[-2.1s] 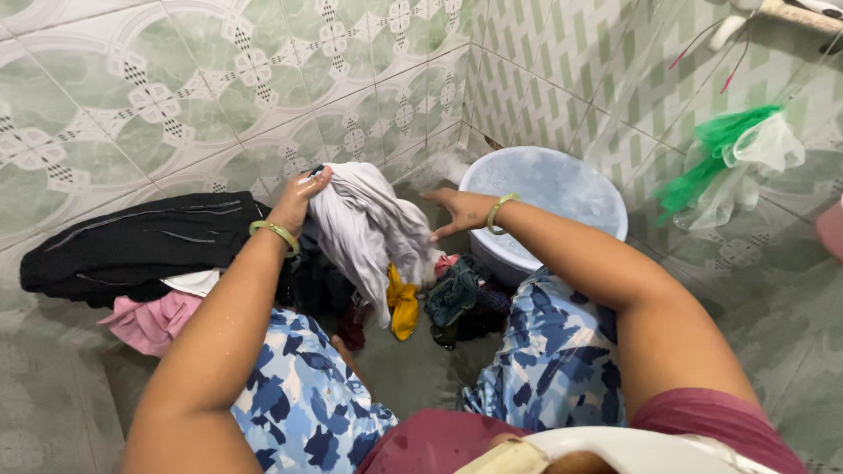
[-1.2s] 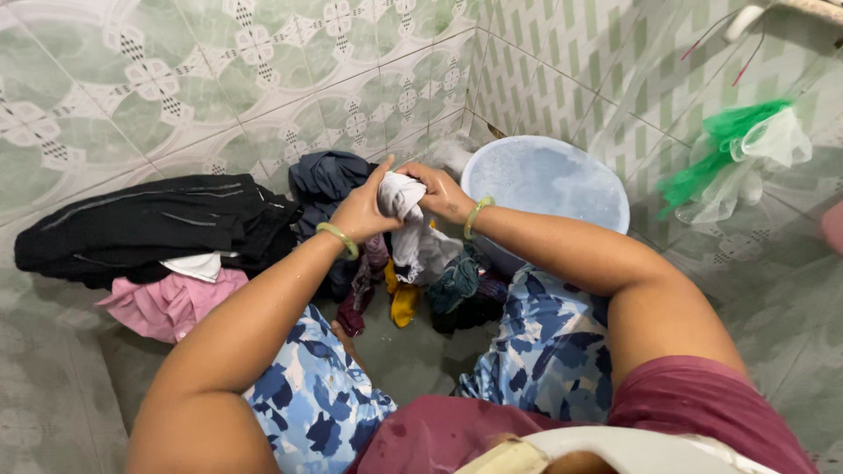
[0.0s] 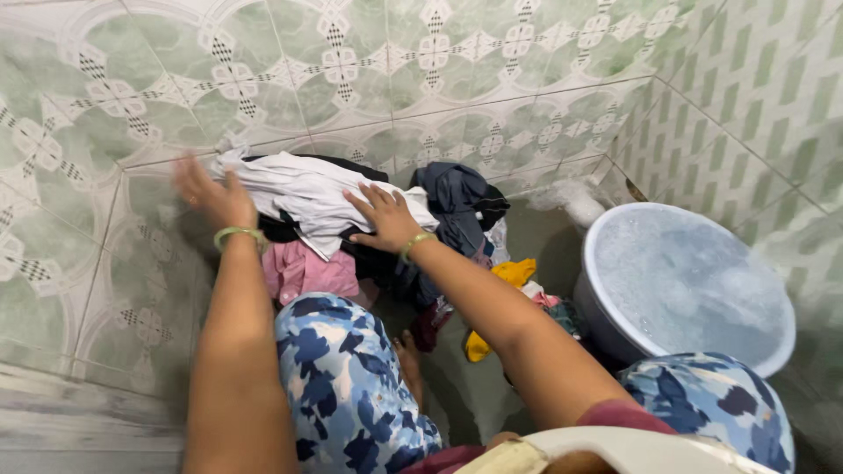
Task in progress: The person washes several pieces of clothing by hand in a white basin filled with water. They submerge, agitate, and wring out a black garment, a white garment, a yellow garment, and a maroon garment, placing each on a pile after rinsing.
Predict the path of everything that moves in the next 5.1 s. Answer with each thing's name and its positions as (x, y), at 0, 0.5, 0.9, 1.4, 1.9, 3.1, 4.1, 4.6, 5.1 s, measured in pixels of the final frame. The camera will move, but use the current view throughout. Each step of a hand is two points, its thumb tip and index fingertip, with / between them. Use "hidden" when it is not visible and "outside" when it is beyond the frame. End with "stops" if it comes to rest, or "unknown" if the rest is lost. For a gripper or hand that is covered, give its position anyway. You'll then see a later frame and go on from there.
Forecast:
white garment: (316, 195) (317, 199) (322, 197) (295, 210) stops
yellow garment: (507, 279) (507, 279) (507, 279) (507, 279) (510, 290) (723, 260) (653, 280) (677, 273) (652, 289)
left hand: (234, 174)/(191, 160) (279, 180)/(259, 160) (276, 180)/(254, 160) (450, 182)/(448, 171) (494, 333)/(476, 291) (656, 212)/(677, 191) (640, 284)/(629, 275) (657, 269)/(652, 265) (642, 291)/(636, 283)
right hand: (353, 244)/(346, 194) (355, 246)/(350, 198) (452, 232)/(427, 206) (597, 273)/(594, 247) (609, 294)/(605, 270) (686, 269)/(693, 255) (666, 289)/(654, 294) (680, 293)/(687, 276) (649, 299)/(654, 292)

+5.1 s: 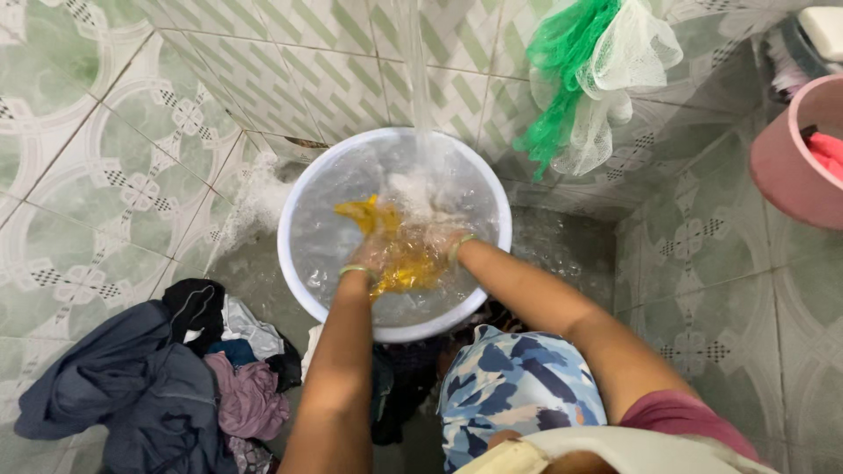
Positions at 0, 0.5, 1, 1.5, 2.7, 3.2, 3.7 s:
yellow garment: (395, 250) (385, 212) (388, 232) (411, 224) (365, 203) (358, 130) (366, 231)
left hand: (399, 238)/(391, 229) (343, 222)/(333, 207) (403, 262)/(391, 234) (413, 238)/(389, 207) (306, 100)/(305, 88) (316, 85)/(325, 66) (389, 266)/(391, 246)
right hand: (410, 240)/(411, 223) (412, 218)/(413, 189) (413, 236)/(404, 219) (438, 195)/(439, 173) (425, 223)/(427, 210) (426, 216)/(426, 191) (394, 229)/(384, 227)

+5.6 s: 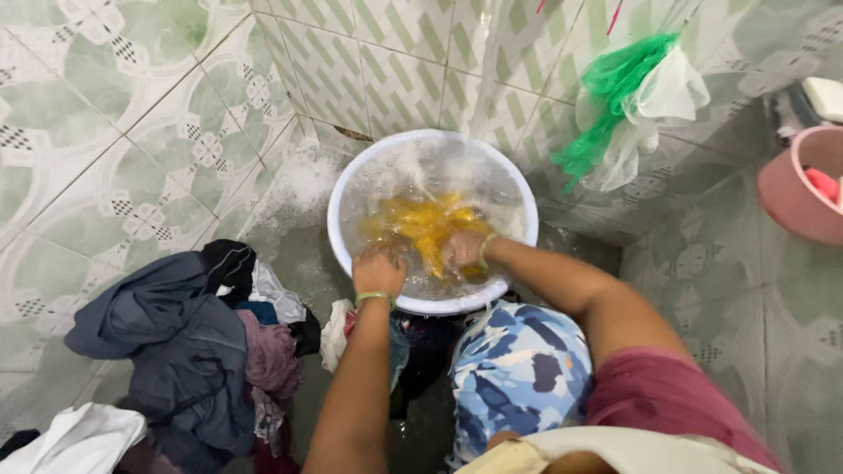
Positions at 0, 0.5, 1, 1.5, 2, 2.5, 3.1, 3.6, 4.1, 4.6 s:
yellow garment: (421, 226) (420, 222) (419, 217) (407, 230) (460, 148) (426, 148) (413, 240) (453, 169) (448, 139) (412, 231)

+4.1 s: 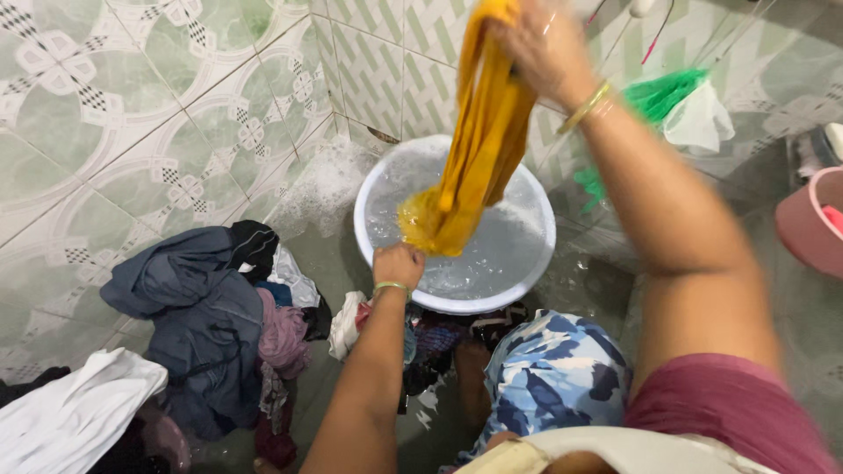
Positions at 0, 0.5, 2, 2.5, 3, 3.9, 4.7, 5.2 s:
yellow garment: (481, 138) (430, 229) (446, 191) (412, 215) (427, 218) (390, 261) (347, 275) (279, 358)
left hand: (418, 252)/(410, 257) (413, 249)/(407, 247) (457, 208)/(451, 169) (351, 226)/(381, 201) (448, 234)/(443, 197) (409, 240)/(400, 251) (314, 233)/(344, 251) (298, 296)/(278, 272)
right hand: (505, 34)/(504, 22) (440, 250)/(433, 244) (419, 237)/(414, 215) (437, 206)/(413, 196) (457, 203)/(415, 215) (386, 322)/(383, 309) (373, 317)/(359, 283) (344, 336)/(346, 271)

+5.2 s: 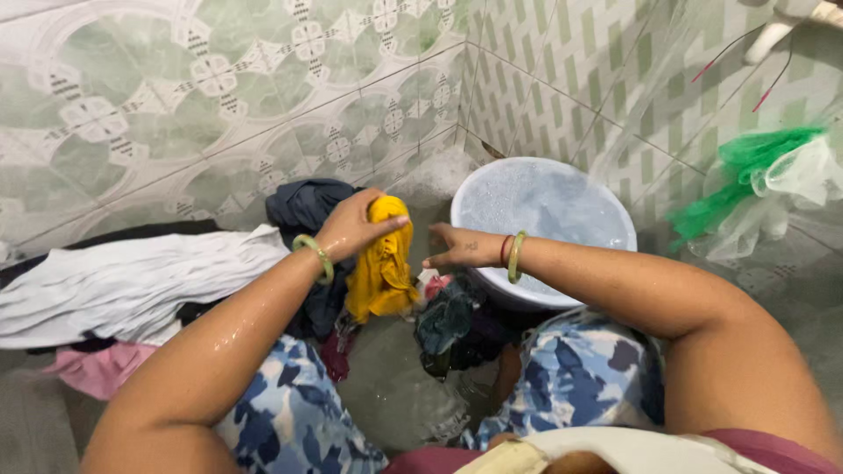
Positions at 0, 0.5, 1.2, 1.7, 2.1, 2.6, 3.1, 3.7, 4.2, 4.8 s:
yellow garment: (382, 261) (373, 268) (301, 266) (131, 249) (136, 274) (113, 274) (134, 286) stops
maroon garment: (337, 349) (337, 349) (337, 349) (337, 349) (337, 349) (337, 349) (338, 342) (340, 333) (339, 268) (420, 273)
left hand: (402, 221)/(388, 206) (340, 274)/(345, 229) (269, 223)/(258, 207) outside (152, 261)/(110, 229) (168, 263)/(136, 237) (367, 285)/(352, 271) (363, 303)/(355, 302) (349, 247)/(344, 246) (393, 226)/(391, 236)
right hand: (425, 266)/(430, 226) (385, 258)/(377, 239) (403, 218)/(394, 176) (389, 241)/(373, 202) (395, 253)/(371, 211) (411, 256)/(382, 216) (444, 261)/(421, 225) (476, 265)/(459, 239) (450, 258)/(431, 227) (433, 220)/(426, 220)

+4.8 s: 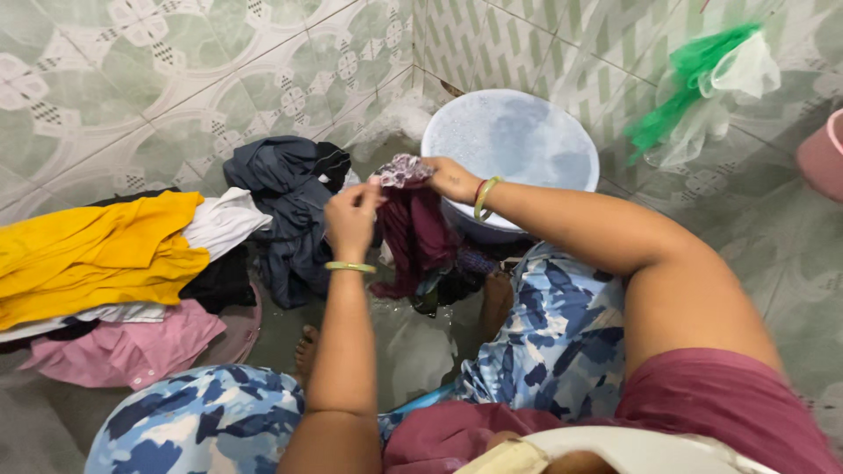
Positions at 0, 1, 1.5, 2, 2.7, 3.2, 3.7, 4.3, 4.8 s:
maroon garment: (411, 226) (503, 160) (481, 165) (499, 192) (516, 153) (481, 179) (519, 150) (477, 169) (523, 158)
left hand: (378, 182)/(376, 194) (468, 193)/(473, 172) (485, 201)/(482, 166) (479, 198)/(469, 186) (492, 148)/(490, 133) (489, 203)/(482, 189) (494, 142)/(494, 119) (493, 211)/(486, 203) (489, 147)/(489, 135)
right hand: (417, 177)/(409, 177) (553, 181)/(553, 147) (508, 197)/(516, 174) (512, 209)/(504, 201) (535, 166)/(541, 147) (502, 210)/(501, 196) (544, 141)/(544, 138) (516, 215)/(508, 204) (557, 137)/(553, 127)

